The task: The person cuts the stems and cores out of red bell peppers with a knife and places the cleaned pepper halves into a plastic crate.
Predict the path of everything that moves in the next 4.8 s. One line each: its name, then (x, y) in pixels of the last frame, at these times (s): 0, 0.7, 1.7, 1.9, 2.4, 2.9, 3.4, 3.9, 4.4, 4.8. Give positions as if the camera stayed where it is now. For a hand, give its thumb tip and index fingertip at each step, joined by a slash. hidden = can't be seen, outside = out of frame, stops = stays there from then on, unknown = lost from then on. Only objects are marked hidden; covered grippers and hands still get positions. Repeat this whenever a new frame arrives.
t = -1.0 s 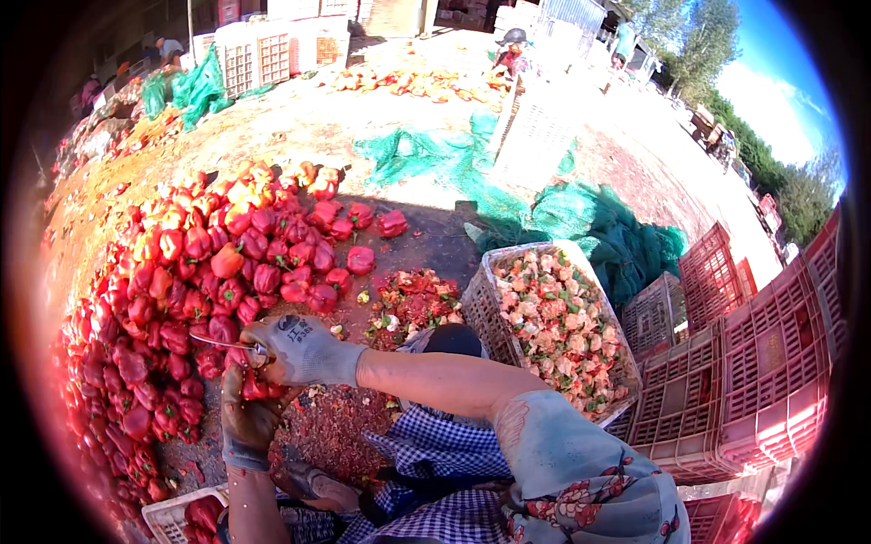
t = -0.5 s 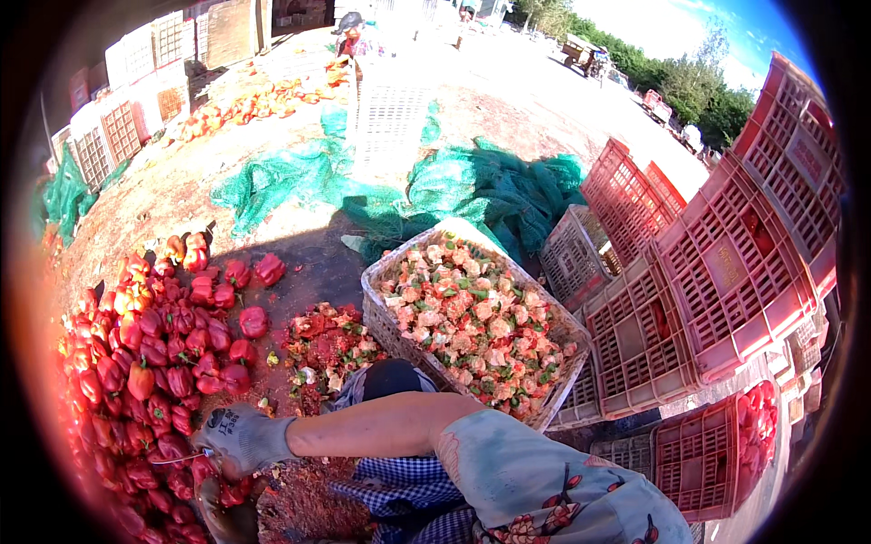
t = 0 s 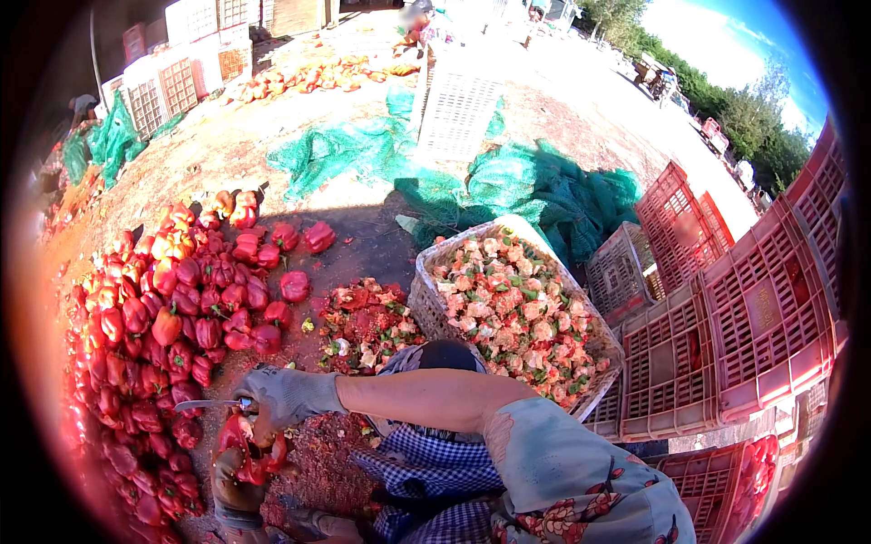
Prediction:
curved knife: (211, 403) (217, 397) (202, 418) (194, 440) (416, 269) (466, 276) (468, 285) (523, 313) (543, 302) (189, 390)
red bell pepper: (252, 447) (240, 453) (240, 449) (241, 468) (224, 445) (200, 452) (194, 448) (190, 449) (188, 437) (202, 441)
left hand: (236, 461)/(246, 426) (212, 475)/(244, 419) (214, 448)/(238, 425) (209, 460)/(236, 441) (191, 444)/(201, 419) (181, 448)/(181, 425) (176, 445)/(165, 422) (167, 451)/(161, 427) (206, 451)/(150, 429) (197, 459)/(177, 420)
right hand: (265, 441)/(244, 410) (255, 442)/(238, 411) (239, 443)/(220, 405) (232, 454)/(218, 427) (431, 306)/(431, 287) (479, 298)/(481, 279) (467, 311)/(472, 290) (513, 335)/(528, 313) (530, 314)/(535, 305) (236, 415)/(215, 373)

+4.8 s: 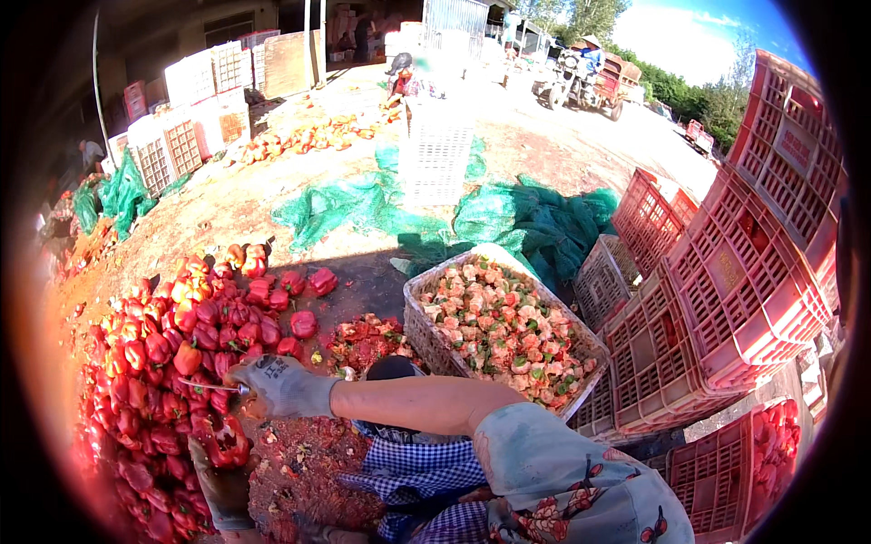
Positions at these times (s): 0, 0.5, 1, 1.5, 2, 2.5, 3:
curved knife: (215, 386) (199, 439) (217, 391) (199, 423) (416, 250) (515, 295) (502, 291)
red bell pepper: (222, 438) (238, 454) (237, 440) (234, 457) (203, 445) (206, 440) (193, 449)
left hand: (215, 450)/(200, 421) (205, 444)/(234, 426) (204, 444)/(225, 419) (199, 442)/(220, 421) (190, 450)/(186, 431) (209, 450)/(181, 433) (213, 461)/(165, 444)
right hand: (254, 407)/(238, 374) (241, 437)/(221, 418) (240, 424)/(230, 398) (231, 431)/(228, 414) (413, 292)/(423, 277) (515, 308)/(521, 307) (506, 306)/(512, 305)

